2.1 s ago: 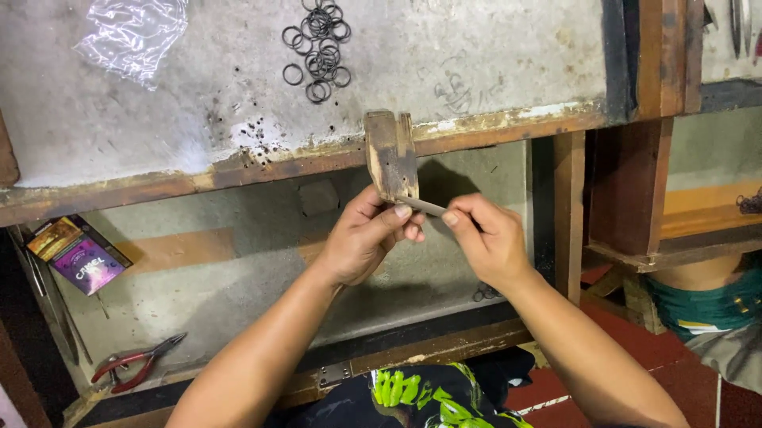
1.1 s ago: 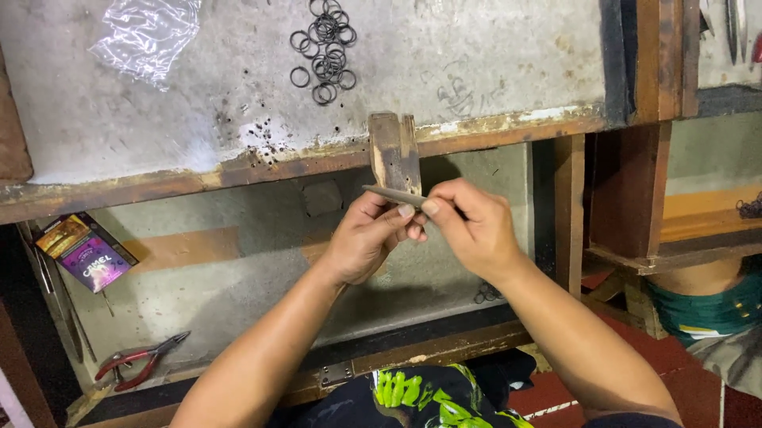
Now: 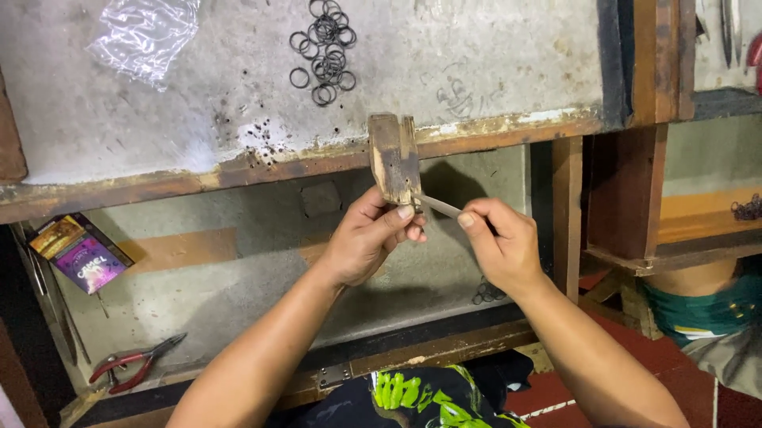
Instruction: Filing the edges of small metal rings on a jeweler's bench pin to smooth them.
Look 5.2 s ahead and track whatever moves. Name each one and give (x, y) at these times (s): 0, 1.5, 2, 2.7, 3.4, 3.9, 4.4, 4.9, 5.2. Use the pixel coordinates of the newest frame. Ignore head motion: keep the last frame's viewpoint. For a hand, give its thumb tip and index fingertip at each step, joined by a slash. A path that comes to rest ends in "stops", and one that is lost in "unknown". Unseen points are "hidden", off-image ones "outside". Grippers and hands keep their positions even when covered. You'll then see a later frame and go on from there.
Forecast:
flat metal hand file: (450, 210) (420, 205) (478, 216) (471, 213) (470, 210) (469, 211) (468, 215) (440, 220) (436, 219)
left hand: (409, 210)/(414, 198) (411, 211)/(415, 200) (408, 211)/(413, 204) (405, 210)/(410, 204) (404, 213)/(410, 212) (410, 215)/(415, 222) stops
right hand: (465, 212)/(460, 220) (431, 203)/(428, 213) (491, 226)/(486, 225) (468, 227)/(470, 221) (467, 225)/(469, 219) (466, 224)/(468, 220) (466, 230)/(467, 222) (456, 233)/(444, 213) (449, 232)/(440, 214)

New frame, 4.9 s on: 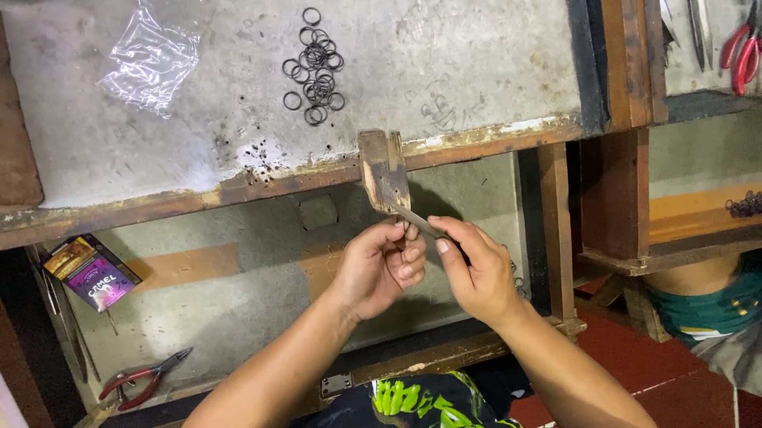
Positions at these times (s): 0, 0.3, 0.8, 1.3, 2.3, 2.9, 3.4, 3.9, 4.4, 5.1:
flat metal hand file: (429, 228) (425, 227) (431, 207) (427, 205) (425, 206) (429, 236) (435, 237) (416, 214) (390, 200) (430, 220)
right hand: (445, 240)/(432, 222) (438, 239)/(428, 222) (422, 224)/(414, 210) (410, 221)/(403, 221) (411, 221)/(405, 222) (449, 267)/(434, 238) (456, 266)/(441, 239) (442, 239)/(422, 216) (430, 227)/(405, 207) (457, 241)/(434, 222)

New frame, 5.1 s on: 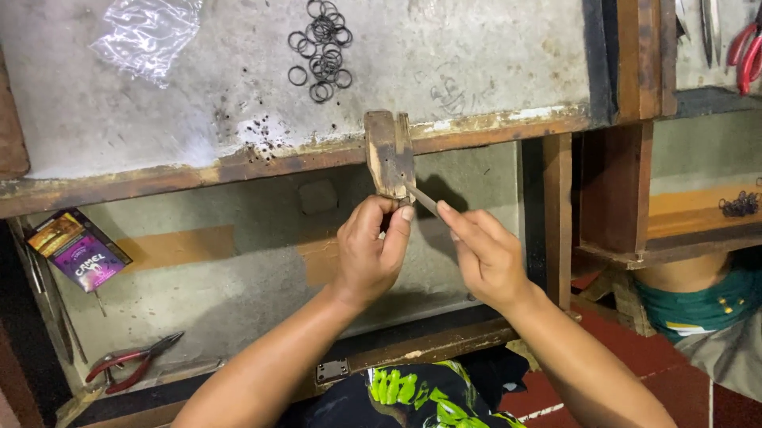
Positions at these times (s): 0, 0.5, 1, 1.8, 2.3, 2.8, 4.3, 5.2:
flat metal hand file: (433, 207) (424, 203) (425, 205) (400, 193) (393, 187) (397, 193) (413, 204) (421, 204)
right hand: (460, 229)/(438, 208) (455, 226)/(432, 206) (454, 227)/(432, 209) (439, 217)/(411, 199) (433, 211)/(407, 197) (433, 216)/(408, 201) (445, 225)/(421, 206) (449, 227)/(429, 208)

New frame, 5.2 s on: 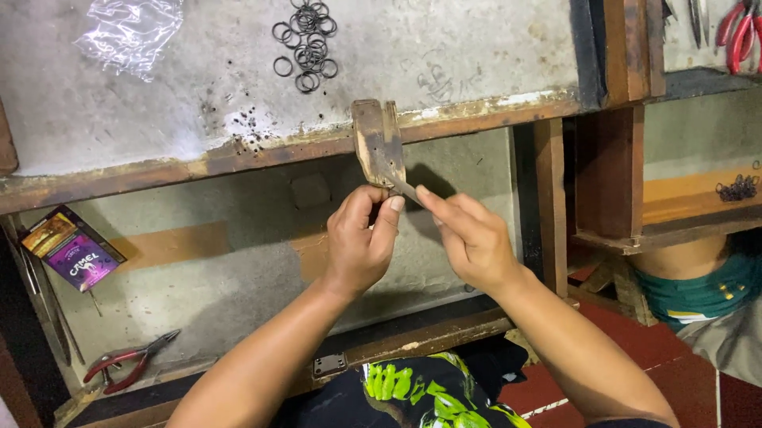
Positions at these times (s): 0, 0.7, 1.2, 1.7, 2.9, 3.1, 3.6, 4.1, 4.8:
flat metal hand file: (412, 193) (398, 187) (406, 193) (436, 202) (427, 204) (398, 190) (389, 185) (400, 190) (422, 176)
right hand: (441, 216)/(419, 196) (435, 209)/(409, 191) (437, 214)/(415, 196) (449, 227)/(445, 189) (454, 224)/(435, 205) (432, 214)/(411, 195) (427, 209)/(407, 191) (432, 211)/(412, 192) (438, 202)/(424, 171)

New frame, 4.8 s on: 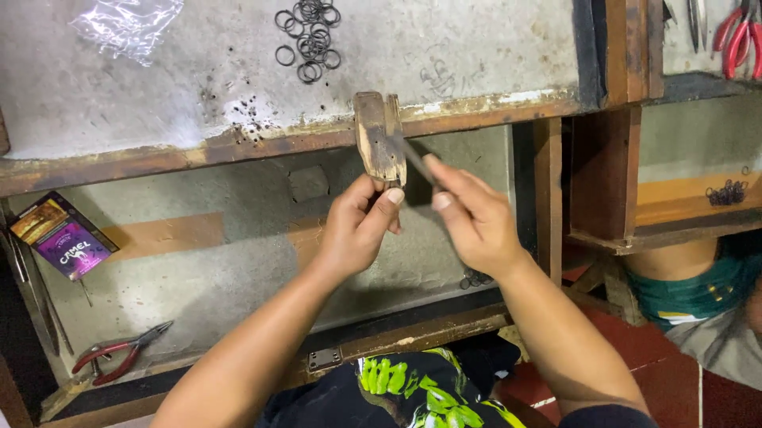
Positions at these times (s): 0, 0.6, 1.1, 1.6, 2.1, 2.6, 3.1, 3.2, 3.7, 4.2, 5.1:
flat metal hand file: (424, 171) (456, 227) (467, 244) (475, 237) (472, 244) (472, 236) (441, 199) (430, 184) (427, 174) (418, 180) (436, 182)
small dark metal ring: (392, 185) (434, 251) (438, 259) (444, 253) (448, 262) (438, 254) (416, 211) (408, 201) (407, 192) (401, 187) (402, 187)
left hand: (393, 191)/(397, 203) (430, 255)/(439, 258) (432, 255)/(444, 261) (434, 264)/(439, 254) (449, 275)/(448, 267) (428, 252)/(431, 251) (403, 215)/(410, 209) (397, 205)/(402, 202) (403, 189)/(402, 191) (401, 188)/(403, 182) (399, 188)/(403, 176)
right hand: (438, 197)/(426, 166) (427, 251)/(412, 238) (446, 247)/(438, 249) (457, 241)/(449, 243) (455, 245)/(442, 250) (451, 244)/(443, 245) (429, 206)/(419, 203) (422, 195)/(413, 193) (421, 185)/(413, 183) (434, 182)/(417, 181) (454, 180)/(446, 185)

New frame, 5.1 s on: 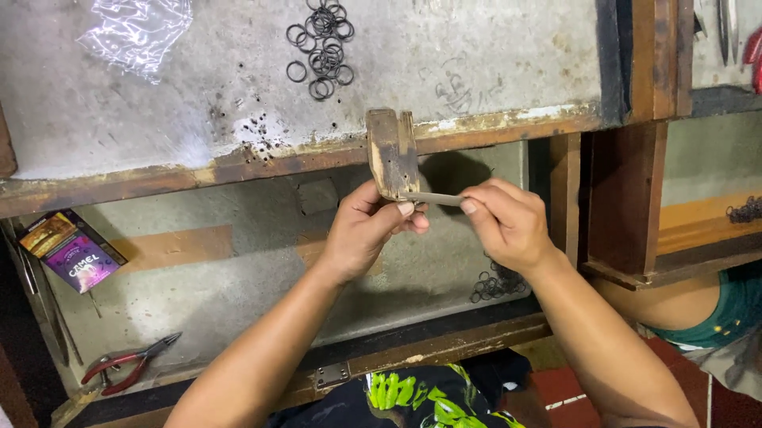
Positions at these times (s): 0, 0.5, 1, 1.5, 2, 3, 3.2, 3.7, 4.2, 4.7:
flat metal hand file: (448, 200) (433, 198) (418, 197) (427, 198) (423, 197) (460, 237) (475, 251) (457, 239) (448, 231) (451, 222)
small dark metal ring: (412, 203) (414, 205) (413, 205) (414, 205) (413, 205) (433, 247) (441, 258) (432, 247) (426, 228) (415, 207)
left hand: (409, 205)/(413, 192) (411, 208)/(413, 193) (410, 209)/(412, 191) (410, 209)/(412, 190) (410, 208)/(412, 191) (422, 253)/(423, 245) (432, 265)/(433, 258) (432, 255)/(432, 240) (418, 227)/(427, 229) (414, 212)/(425, 222)
right hand: (467, 198)/(458, 203) (457, 197)/(448, 200) (443, 193)/(437, 197) (451, 196)/(444, 195) (447, 196)/(441, 197) (441, 248)/(441, 237) (442, 255)/(444, 250) (444, 238)/(443, 237) (417, 240)/(423, 228) (465, 246)/(460, 213)

